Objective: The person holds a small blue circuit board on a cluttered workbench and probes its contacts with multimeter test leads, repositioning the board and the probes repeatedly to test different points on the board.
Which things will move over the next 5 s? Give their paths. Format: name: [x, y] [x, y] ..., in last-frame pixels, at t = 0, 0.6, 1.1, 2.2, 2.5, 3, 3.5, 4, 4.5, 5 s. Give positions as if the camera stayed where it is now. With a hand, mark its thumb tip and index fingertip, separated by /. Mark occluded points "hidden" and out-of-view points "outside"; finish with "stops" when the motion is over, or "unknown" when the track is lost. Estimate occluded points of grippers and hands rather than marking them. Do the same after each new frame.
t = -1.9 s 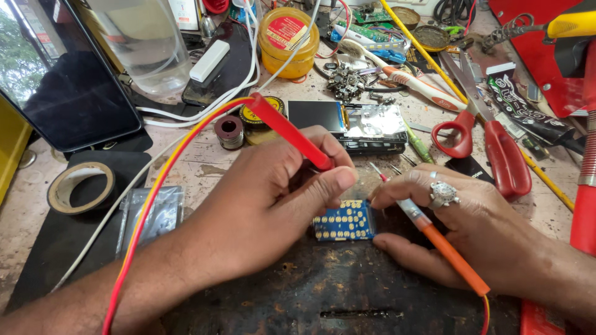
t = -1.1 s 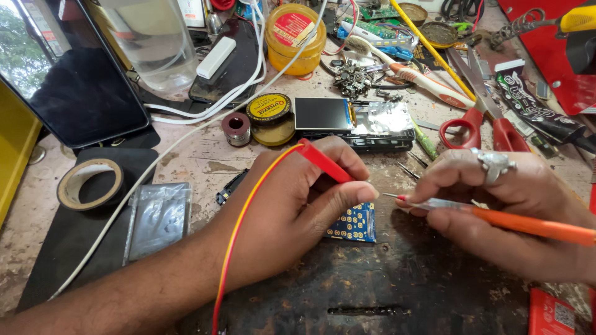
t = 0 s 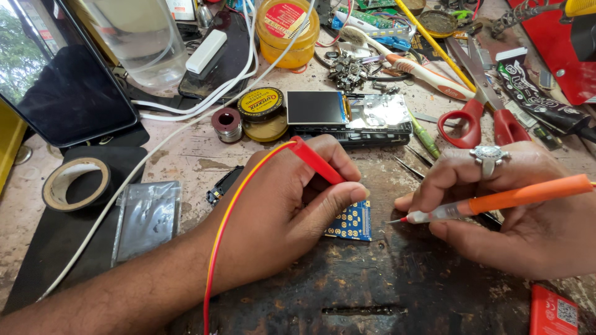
red test probe: [319, 164] [320, 164] [320, 165] [332, 185] [325, 168] [333, 196] [333, 194] [323, 173] [325, 177] [327, 180]
orange test probe with LED tip: [494, 202] [494, 203] [494, 200] [487, 207] [468, 220] [467, 217] [471, 218] [477, 214] [499, 201] [493, 190]
small blue circuit board: [351, 223] [351, 223] [351, 222] [356, 228] [357, 229] [362, 236] [366, 244] [358, 234] stops
left hand: [361, 194]/[345, 191] [362, 194]/[347, 190] [359, 196]/[346, 190] [368, 206]/[352, 194] [373, 199]/[357, 195] [370, 240]/[348, 226] [372, 236]/[357, 218] [371, 214]/[354, 205] [369, 216]/[352, 203] [368, 221]/[349, 206]
right hand: [443, 227]/[434, 217] [448, 227]/[437, 219] [445, 224]/[433, 219] [431, 218]/[428, 207] [413, 219]/[403, 197] [421, 215]/[400, 193] [423, 216]/[402, 194] [425, 210]/[402, 190] [446, 198]/[414, 183] [444, 220]/[432, 201]

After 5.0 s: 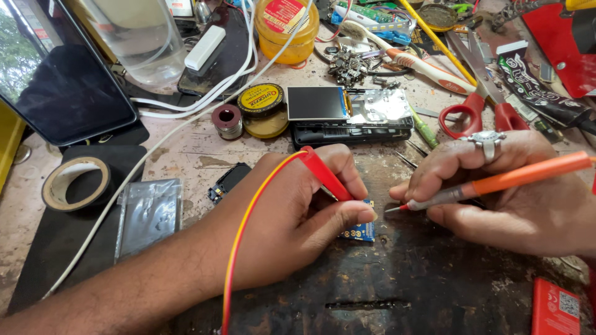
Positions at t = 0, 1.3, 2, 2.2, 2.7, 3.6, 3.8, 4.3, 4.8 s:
orange test probe with LED tip: [494, 184] [479, 191] stops
right hand: [445, 215]/[433, 196] [425, 219]/[427, 205] [428, 219]/[433, 205] [428, 220]/[434, 204] [426, 218]/[435, 204] [429, 217]/[435, 207] [429, 218]/[433, 209] [432, 222]/[442, 211] [429, 220]/[439, 208]

